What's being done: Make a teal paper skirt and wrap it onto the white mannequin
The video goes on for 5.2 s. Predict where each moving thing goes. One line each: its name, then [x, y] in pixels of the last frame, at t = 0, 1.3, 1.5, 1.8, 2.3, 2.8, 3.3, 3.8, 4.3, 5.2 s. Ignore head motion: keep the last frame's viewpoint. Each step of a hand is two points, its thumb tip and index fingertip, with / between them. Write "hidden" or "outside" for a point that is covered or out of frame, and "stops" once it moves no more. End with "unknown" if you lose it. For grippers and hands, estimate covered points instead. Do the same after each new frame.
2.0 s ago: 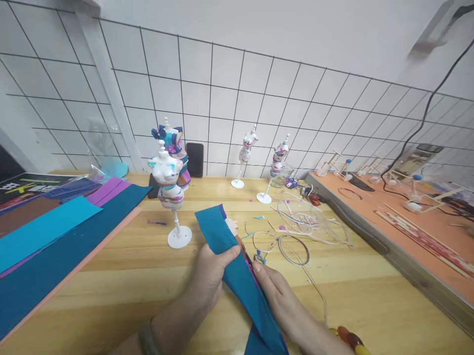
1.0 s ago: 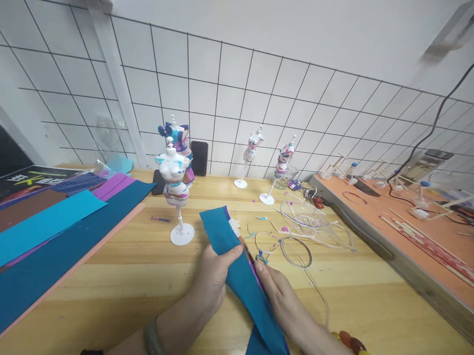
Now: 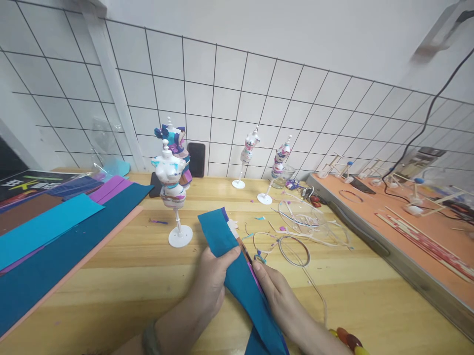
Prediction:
teal paper strip stack: [242, 281] [243, 283] [243, 283] [244, 287] [245, 287] [245, 288] [244, 289] [247, 294] [248, 294] [245, 298]
left hand: [243, 244]/[240, 236] [243, 243]/[244, 237] [243, 244]/[244, 237] [247, 248]/[248, 241] [247, 250]/[248, 243] [248, 250]/[248, 243] [247, 249]/[247, 243] [251, 252]/[250, 247] [251, 253]/[251, 248] [250, 251]/[245, 246]
right hand: [253, 261]/[243, 281] [253, 262]/[246, 286] [253, 262]/[245, 285] [255, 260]/[240, 278] [254, 260]/[239, 272] [254, 259]/[248, 281] [254, 262]/[249, 284] [257, 258]/[252, 281] [256, 258]/[252, 283] [256, 261]/[255, 289]

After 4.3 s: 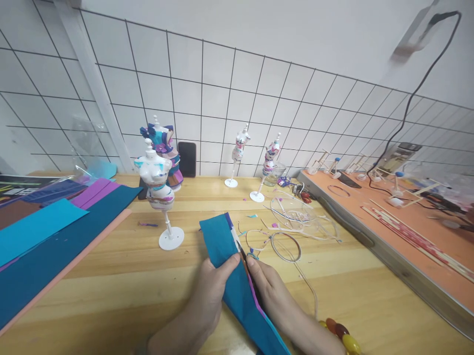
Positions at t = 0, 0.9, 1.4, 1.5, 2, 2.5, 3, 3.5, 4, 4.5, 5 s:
teal paper strip stack: [239, 294] [237, 298] [237, 298] [237, 298] [236, 299] [235, 300] [237, 302] [237, 301] [234, 300] [237, 305] [237, 305]
right hand: [247, 257]/[244, 282] [247, 260]/[246, 288] [245, 259]/[246, 284] [246, 259]/[245, 283] [245, 259]/[243, 283] [244, 258]/[244, 285] [247, 258]/[250, 296] [247, 257]/[248, 289] [247, 258]/[246, 292] [246, 259]/[249, 298] [246, 258]/[248, 293]

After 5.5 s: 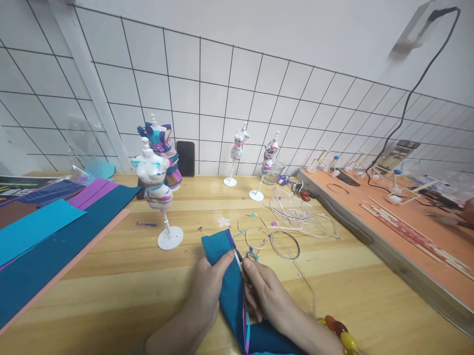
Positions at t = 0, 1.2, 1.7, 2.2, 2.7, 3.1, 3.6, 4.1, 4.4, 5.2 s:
teal paper strip stack: [233, 305] [234, 306] [236, 308] [236, 308] [233, 309] [233, 313] [235, 313] stops
left hand: [238, 249]/[240, 249] [239, 249]/[241, 249] [242, 253]/[243, 254] [240, 253]/[243, 253] [238, 244]/[237, 238] [242, 251]/[243, 251] [242, 252]/[244, 254] [238, 247]/[239, 241] stops
right hand: [244, 258]/[247, 297] [245, 258]/[245, 287] [245, 258]/[244, 286] [245, 258]/[245, 286] [243, 259]/[242, 286] [245, 258]/[244, 286] [245, 259]/[244, 287] [243, 260]/[242, 287] stops

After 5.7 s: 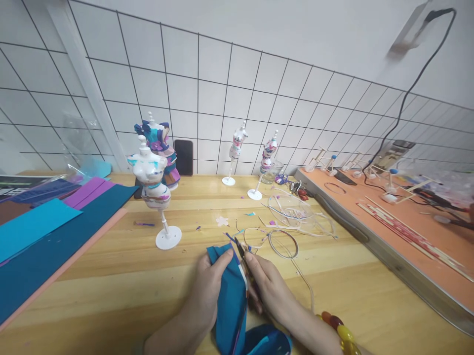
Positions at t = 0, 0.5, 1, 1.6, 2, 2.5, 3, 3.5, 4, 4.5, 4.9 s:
teal paper strip stack: [231, 313] [226, 300] [239, 296] [293, 278] [265, 262] [255, 243] [267, 241] [262, 250] [239, 252] [230, 250] [228, 249]
yellow-handled snips: [243, 253] [260, 234] [268, 223] stops
left hand: [239, 248]/[240, 246] [227, 236]/[229, 238] [248, 235]/[244, 236] [292, 310]/[282, 306] [255, 248]/[256, 257] [236, 234]/[231, 231] [242, 261]/[239, 223] [268, 234]/[266, 235] [250, 224]/[247, 227] [245, 223]/[246, 225] [241, 221]/[243, 225]
right hand: [247, 252]/[242, 279] [261, 236]/[263, 240] [246, 264]/[256, 282] [307, 207]/[291, 207] [307, 205]/[300, 210] [321, 204]/[314, 207] [306, 207]/[289, 205] [295, 227]/[275, 244] [268, 244]/[280, 268] [261, 241]/[257, 258] [264, 240]/[258, 255]

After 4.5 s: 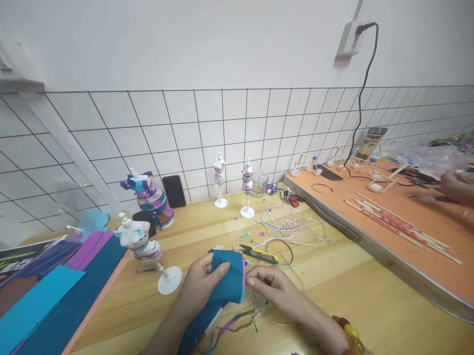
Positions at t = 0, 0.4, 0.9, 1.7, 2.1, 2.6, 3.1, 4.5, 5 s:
teal paper strip stack: [221, 293] [218, 293] [212, 302] [242, 289] [244, 280] [249, 280] [249, 281] [239, 277] [226, 272]
left hand: [230, 263]/[234, 261] [227, 262]/[231, 262] [222, 257]/[226, 257] [246, 322]/[253, 301] [244, 314]/[249, 300] [238, 337]/[250, 293] [228, 345]/[242, 318] [171, 348]/[192, 306] unknown
right hand: [248, 278]/[247, 294] [251, 275]/[248, 290] [248, 280]/[236, 270] [277, 242]/[275, 252] [299, 229]/[297, 233] [304, 225]/[303, 227] [314, 223]/[314, 225] [317, 223]/[315, 225] [310, 224]/[306, 224]

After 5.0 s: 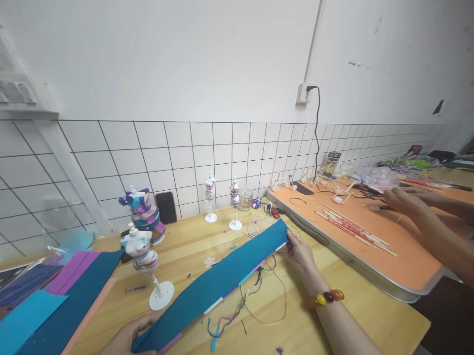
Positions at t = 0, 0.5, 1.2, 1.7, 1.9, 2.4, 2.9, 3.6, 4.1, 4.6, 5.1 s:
teal paper strip stack: [217, 283] [219, 276] [226, 273] [227, 279] [229, 281] [227, 290] [228, 291] [236, 284] [235, 284] [232, 292] [225, 293]
right hand: [287, 231]/[284, 231] [289, 231]/[290, 230] [290, 235]/[292, 231] [290, 242]/[291, 236] [292, 246]/[291, 240] [253, 249]/[252, 240] [163, 323]/[161, 315] [174, 297]/[183, 307] [176, 293]/[183, 305] [165, 315]/[171, 326] [173, 301]/[182, 309]

